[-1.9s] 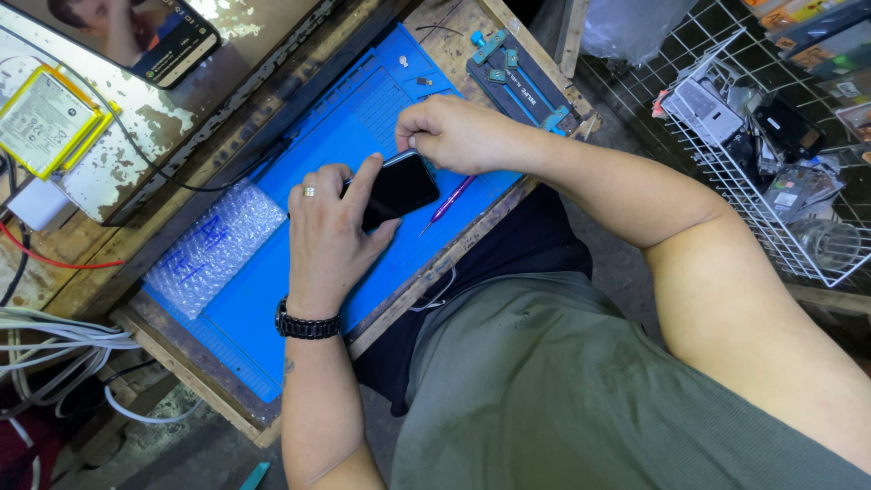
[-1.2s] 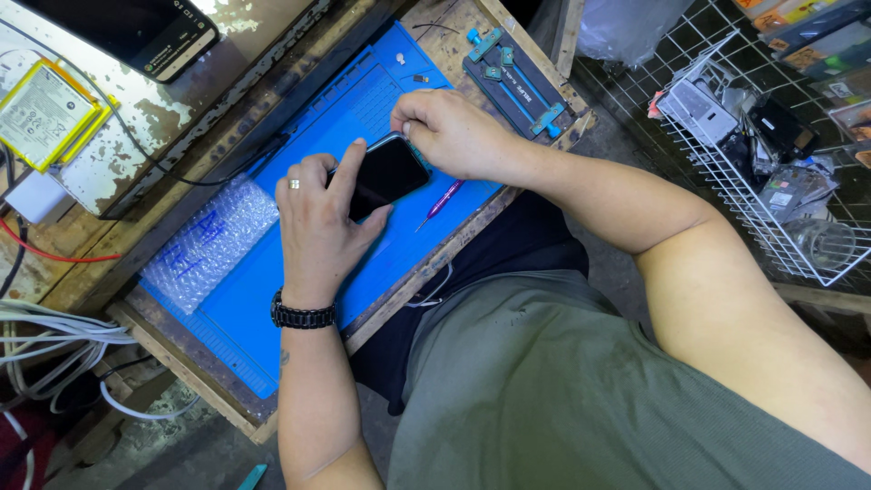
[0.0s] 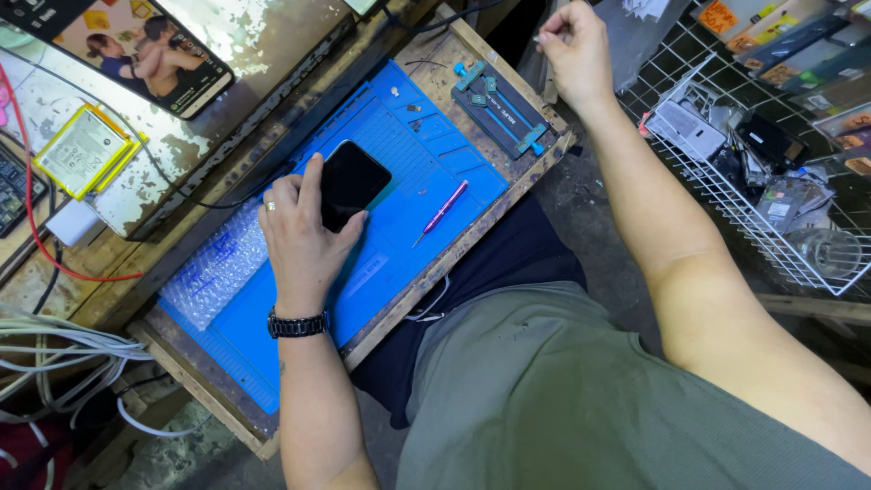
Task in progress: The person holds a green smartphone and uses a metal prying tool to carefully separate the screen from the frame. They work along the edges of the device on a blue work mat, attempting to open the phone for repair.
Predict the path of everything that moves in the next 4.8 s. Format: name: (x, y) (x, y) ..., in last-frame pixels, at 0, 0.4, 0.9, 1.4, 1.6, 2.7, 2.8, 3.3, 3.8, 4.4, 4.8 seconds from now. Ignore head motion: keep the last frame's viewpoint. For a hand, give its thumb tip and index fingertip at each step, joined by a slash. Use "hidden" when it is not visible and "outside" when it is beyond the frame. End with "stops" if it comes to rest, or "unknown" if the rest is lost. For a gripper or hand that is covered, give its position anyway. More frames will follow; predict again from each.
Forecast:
green smartphone with black screen: (342, 189) (336, 192) (338, 193) (337, 193) (338, 190) (349, 189) (323, 176) (332, 204) (338, 202) (331, 187) (331, 184)
left hand: (361, 219)/(313, 156) (356, 220)/(310, 158) (357, 224)/(312, 163) (360, 219)/(308, 162) (362, 217)/(311, 161) (366, 217)/(309, 161) (352, 204)/(282, 154) (301, 187)/(279, 165) (300, 192)/(264, 166) stops
right hand: (541, 32)/(547, 29) (561, 61)/(563, 55) (542, 41)/(546, 23) (328, 173)/(321, 144) (328, 166)/(322, 156) (336, 144)/(326, 148) (336, 152)/(318, 139) (334, 166)/(314, 152) (313, 159)/(296, 151) (314, 165)/(288, 154) (321, 170)/(297, 166)

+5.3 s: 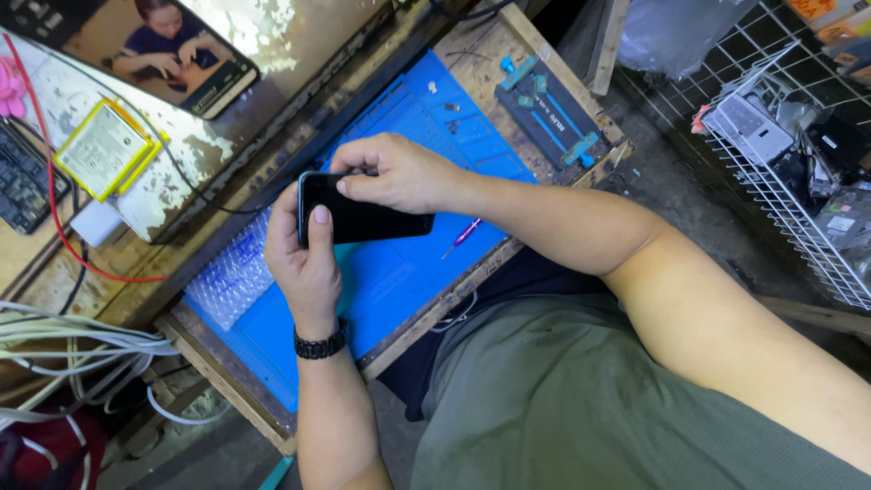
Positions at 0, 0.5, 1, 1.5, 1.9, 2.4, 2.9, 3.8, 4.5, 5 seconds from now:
green smartphone with black screen: (365, 208) (333, 194) (329, 175) (357, 197) (348, 182) (354, 217) (362, 214) stops
left hand: (322, 208)/(308, 182) (295, 211)/(275, 192) (317, 204)/(311, 180) (325, 208)/(325, 196) (309, 211)/(293, 189) (312, 211)/(301, 202) (319, 220)/(303, 206) (330, 221)/(309, 207) stops
right hand: (342, 187)/(335, 184) (345, 180)/(339, 176) (360, 169)/(348, 80) (361, 182)/(330, 107) (367, 160)/(359, 105) (347, 203)/(344, 187) (336, 207)/(349, 195) stops

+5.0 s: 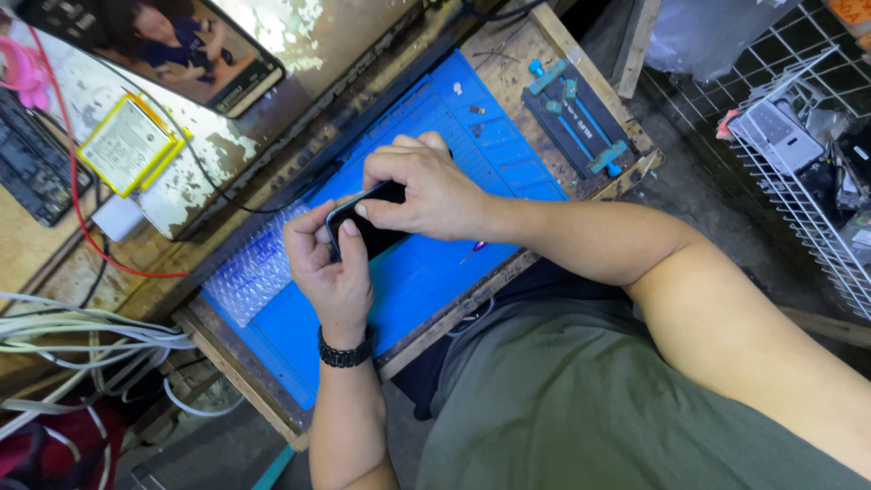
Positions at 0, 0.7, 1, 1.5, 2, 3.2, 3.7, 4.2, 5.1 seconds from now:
green smartphone with black screen: (385, 214) (396, 233) (404, 227) stops
left hand: (352, 222)/(330, 206) (353, 215)/(337, 202) (353, 209)/(332, 188) (353, 209)/(341, 193) stops

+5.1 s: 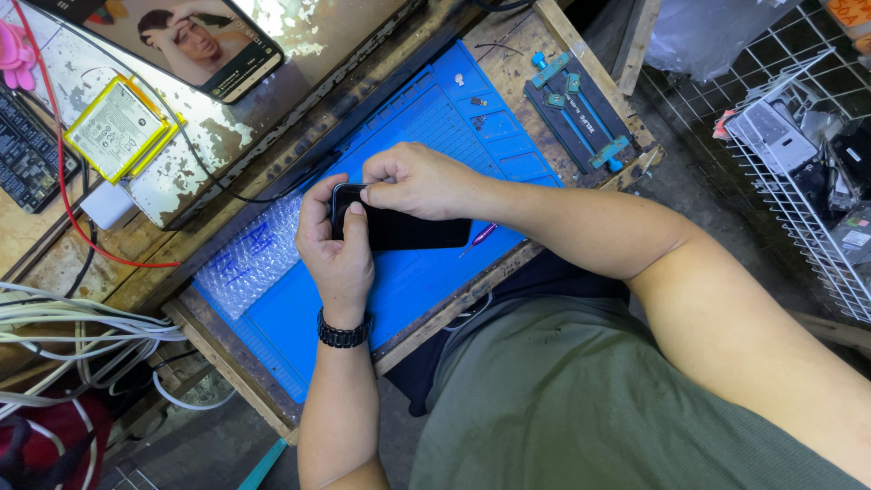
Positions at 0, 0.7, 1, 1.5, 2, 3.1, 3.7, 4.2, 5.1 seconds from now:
left hand: (356, 203)/(345, 178) (354, 207)/(342, 182) (350, 208)/(338, 184) (351, 210)/(336, 186) (352, 207)/(338, 192) stops
right hand: (365, 196)/(380, 201) (367, 200)/(376, 205) (361, 200)/(373, 207) (369, 205)/(368, 210) (360, 207)/(366, 215) (359, 204)/(372, 211) (363, 205)/(375, 210) (372, 207)/(371, 208) (364, 203)/(367, 203)

